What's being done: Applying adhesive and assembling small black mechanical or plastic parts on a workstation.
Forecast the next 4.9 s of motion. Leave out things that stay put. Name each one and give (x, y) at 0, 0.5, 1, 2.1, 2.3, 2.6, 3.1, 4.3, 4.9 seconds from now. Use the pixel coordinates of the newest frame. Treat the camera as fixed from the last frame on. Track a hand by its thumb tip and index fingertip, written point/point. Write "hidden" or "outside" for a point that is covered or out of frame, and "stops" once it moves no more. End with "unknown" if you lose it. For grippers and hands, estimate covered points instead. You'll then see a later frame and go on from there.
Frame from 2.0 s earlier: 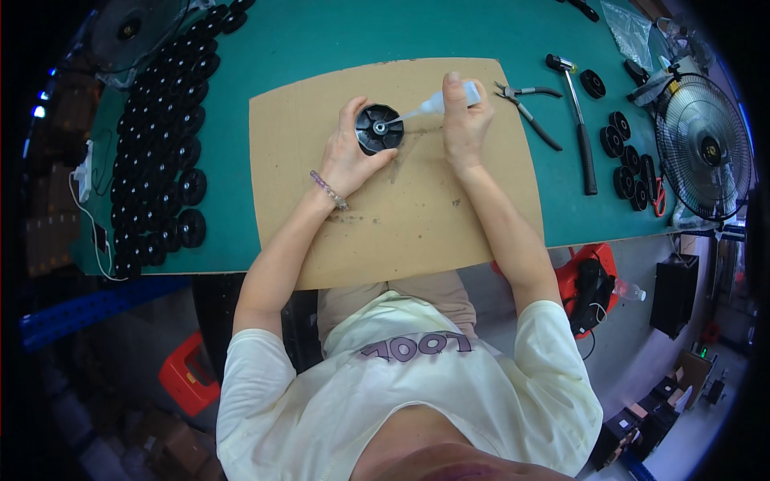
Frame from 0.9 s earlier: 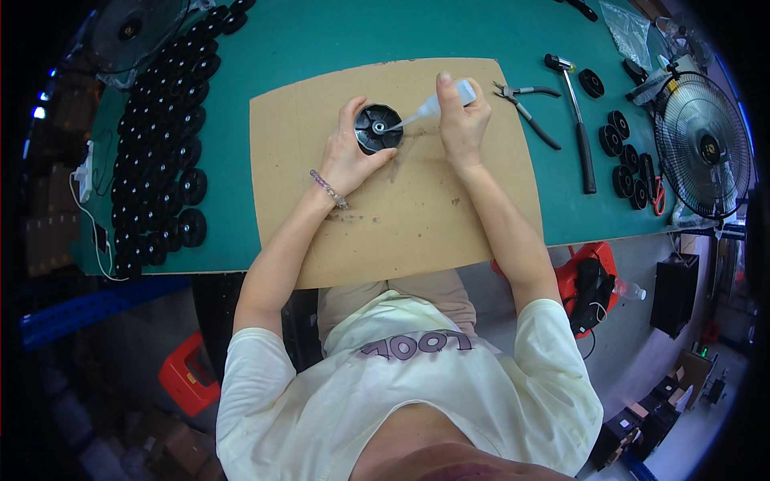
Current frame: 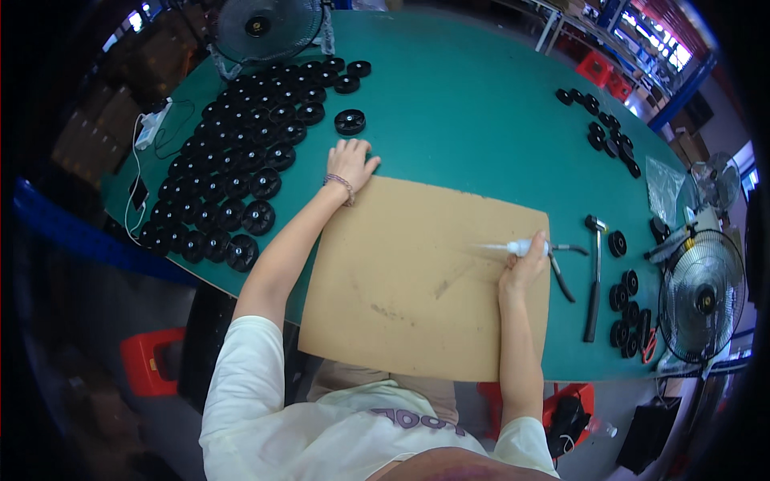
white glue bottle: (523, 248) (525, 251) (618, 294) (614, 331) stops
bunch of black wheels: hidden hidden hidden (107, 235) (107, 235) (107, 235) (107, 235) (107, 235) (130, 190)
left hand: (378, 158)/(366, 139) (376, 125)/(360, 109) (342, 224)/(344, 198) (165, 260)/(155, 247) (157, 251)/(147, 231) (156, 252)/(153, 227) (160, 236)/(162, 213) (153, 257)/(159, 240) (175, 190)/(174, 172)
right hand: (545, 232)/(532, 241) (545, 237)/(533, 238) (616, 291)/(618, 286) (399, 228)/(402, 218) (365, 213)/(368, 209) (377, 209)/(378, 205) (375, 209)/(377, 205) (373, 210)/(376, 204) (372, 217)/(373, 216)

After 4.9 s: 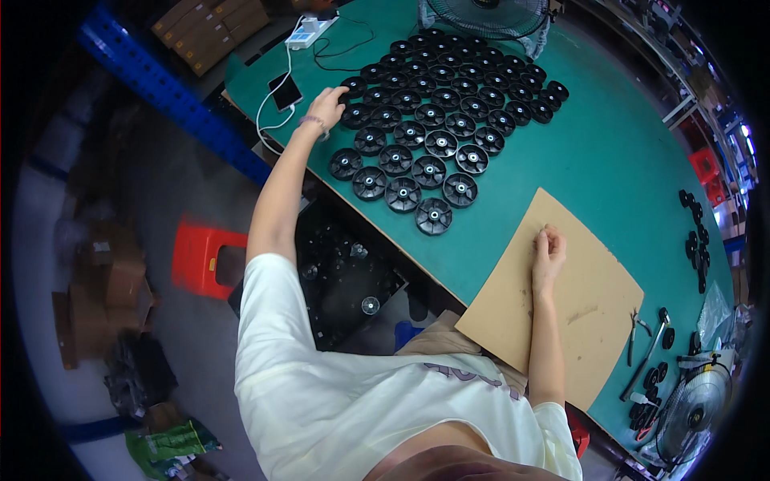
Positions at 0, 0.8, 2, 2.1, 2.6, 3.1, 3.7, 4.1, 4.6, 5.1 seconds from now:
bunch of black wheels: (361, 96) (292, 212) hidden hidden hidden hidden hidden hidden hidden hidden
bunch of black wheels: hidden (402, 68) (302, 117) (297, 166) hidden hidden hidden hidden hidden hidden
bunch of black wheels: hidden hidden (437, 50) (437, 50) (437, 50) (422, 51) (359, 61) (266, 251) hidden hidden
bunch of black wheels: hidden hidden hidden hidden hidden hidden (472, 43) (472, 43) (472, 43) (451, 45)
left hand: (342, 108)/(347, 90) (272, 209)/(281, 183) (284, 127)/(302, 113) (275, 173)/(293, 158) (350, 93)/(352, 81) (412, 52)/(424, 42) (321, 74)/(342, 61) (262, 256)/(261, 227) (423, 47)/(429, 38) (441, 49)/(439, 43)
right hand: (544, 233)/(542, 233) (543, 232)/(542, 231) (536, 237)/(534, 238) (536, 236)/(534, 237) (508, 160)/(510, 159) (497, 161)/(500, 161) (500, 160)/(508, 154) (502, 154)/(507, 149) (501, 160)/(505, 155) (498, 163)/(502, 158)

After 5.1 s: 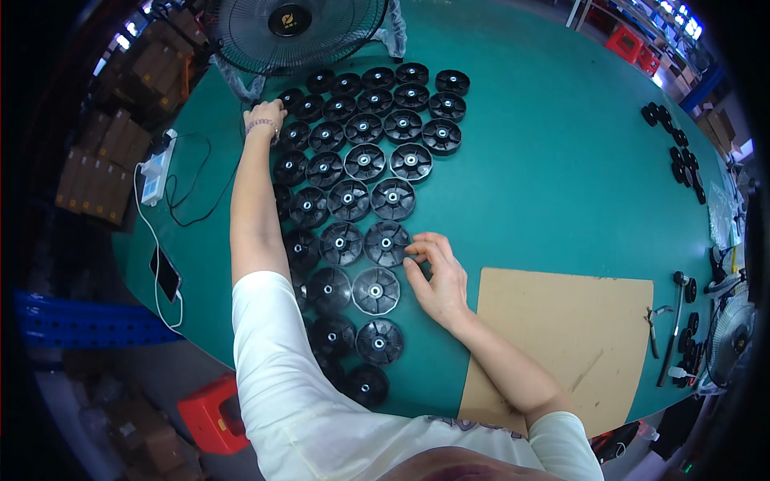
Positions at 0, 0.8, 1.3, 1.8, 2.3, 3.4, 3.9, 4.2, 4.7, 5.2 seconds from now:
bunch of black wheels: (284, 108) (299, 99) (258, 120) (156, 341) hidden hidden hidden hidden hidden hidden
bunch of black wheels: hidden hidden hidden (275, 208) (275, 208) (275, 208) (291, 173) (300, 167) (171, 333) hidden
left hand: (281, 114)/(278, 106) (281, 111)/(302, 88) (245, 130)/(251, 110) (161, 340)/(145, 315) (223, 374)/(210, 359) (260, 191)/(278, 171) (296, 155)/(295, 133) (303, 157)/(314, 137) (174, 305)/(170, 278) (227, 366)/(213, 346)

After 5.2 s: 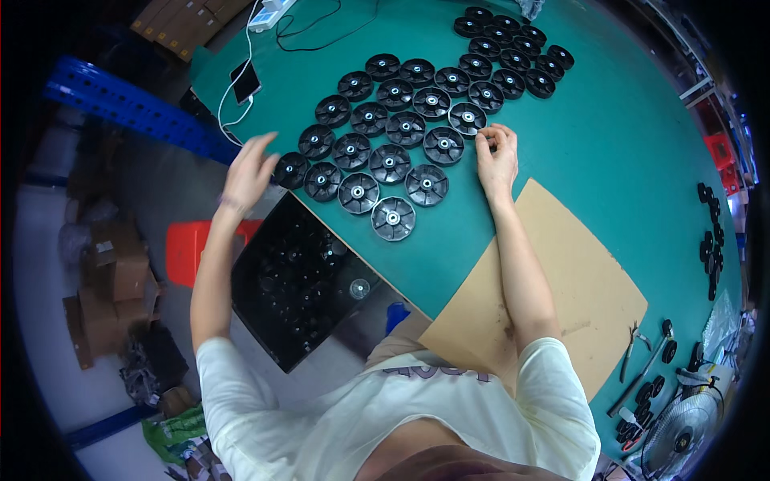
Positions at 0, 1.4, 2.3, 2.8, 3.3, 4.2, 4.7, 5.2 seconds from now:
bunch of black wheels: (343, 130) (343, 130) (340, 122) (349, 121) (236, 233) hidden hidden hidden
bunch of black wheels: (306, 176) (306, 176) (306, 176) (306, 176) (306, 176) (349, 91) (435, 18) (449, 14)
left hand: (274, 158)/(274, 134) (259, 227)/(256, 205) (334, 135)/(349, 102) (336, 126)/(361, 109) (232, 249)/(239, 230) (345, 82)/(354, 73) (429, 13)/(437, 12) (457, 10)/(461, 5)

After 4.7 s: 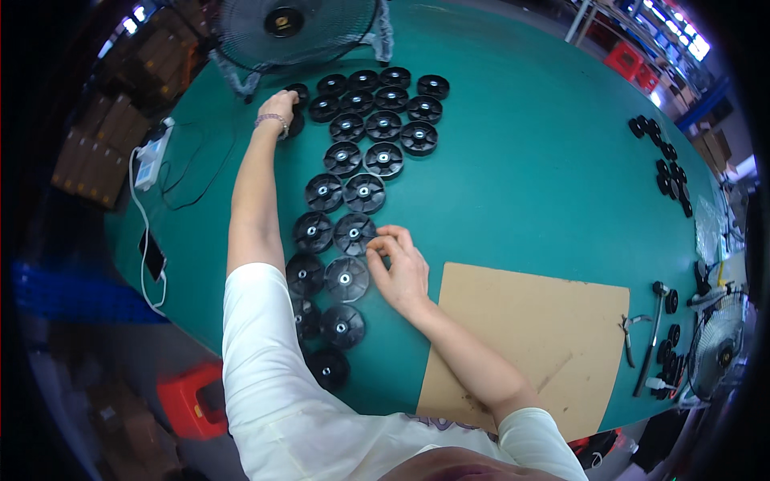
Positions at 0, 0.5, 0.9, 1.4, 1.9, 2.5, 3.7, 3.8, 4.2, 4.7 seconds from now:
bunch of black wheels: (292, 109) (303, 97) (314, 94) (266, 124) (193, 379) hidden hidden hidden hidden hidden
bunch of black wheels: (374, 89) (374, 89) (374, 89) (374, 89) (374, 89) (374, 89) (321, 94) (306, 101) (298, 104) (298, 104)
left hand: (284, 107)/(292, 100) (309, 89)/(313, 80) (311, 96)/(321, 82) (258, 134)/(278, 118) (195, 390)/(198, 376) (290, 142)/(284, 115) (321, 105)/(334, 87) (300, 111)/(314, 93) (334, 115)/(346, 100) (372, 150)/(373, 127)

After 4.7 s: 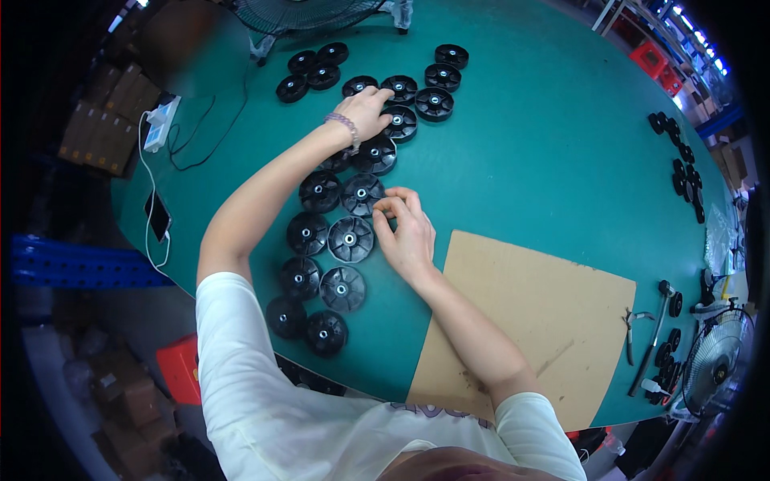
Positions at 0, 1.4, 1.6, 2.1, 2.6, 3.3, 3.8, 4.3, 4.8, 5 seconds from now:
black plastic wheel: (434, 103) (434, 103) (434, 103) (434, 103) (434, 103) (434, 103) (434, 103) (434, 103) (414, 166) (392, 161)
bunch of black wheels: (378, 106) (290, 117) stops
bunch of black wheels: (348, 174) (348, 174) (348, 174) (348, 172) (370, 97) (378, 56) stops
pair of black wheels: (446, 66) (446, 66) (446, 66) (446, 66) (446, 66) (453, 67) (444, 94) (365, 92) stops
left hand: (387, 115)/(390, 93) (286, 120)/(293, 103) (318, 138)/(323, 117) (349, 182)/(356, 150) (369, 93)/(376, 83) (438, 66)/(448, 51) (432, 92)/(435, 87) (357, 86)/(351, 80) (418, 170)/(427, 129) (389, 171)/(392, 130)

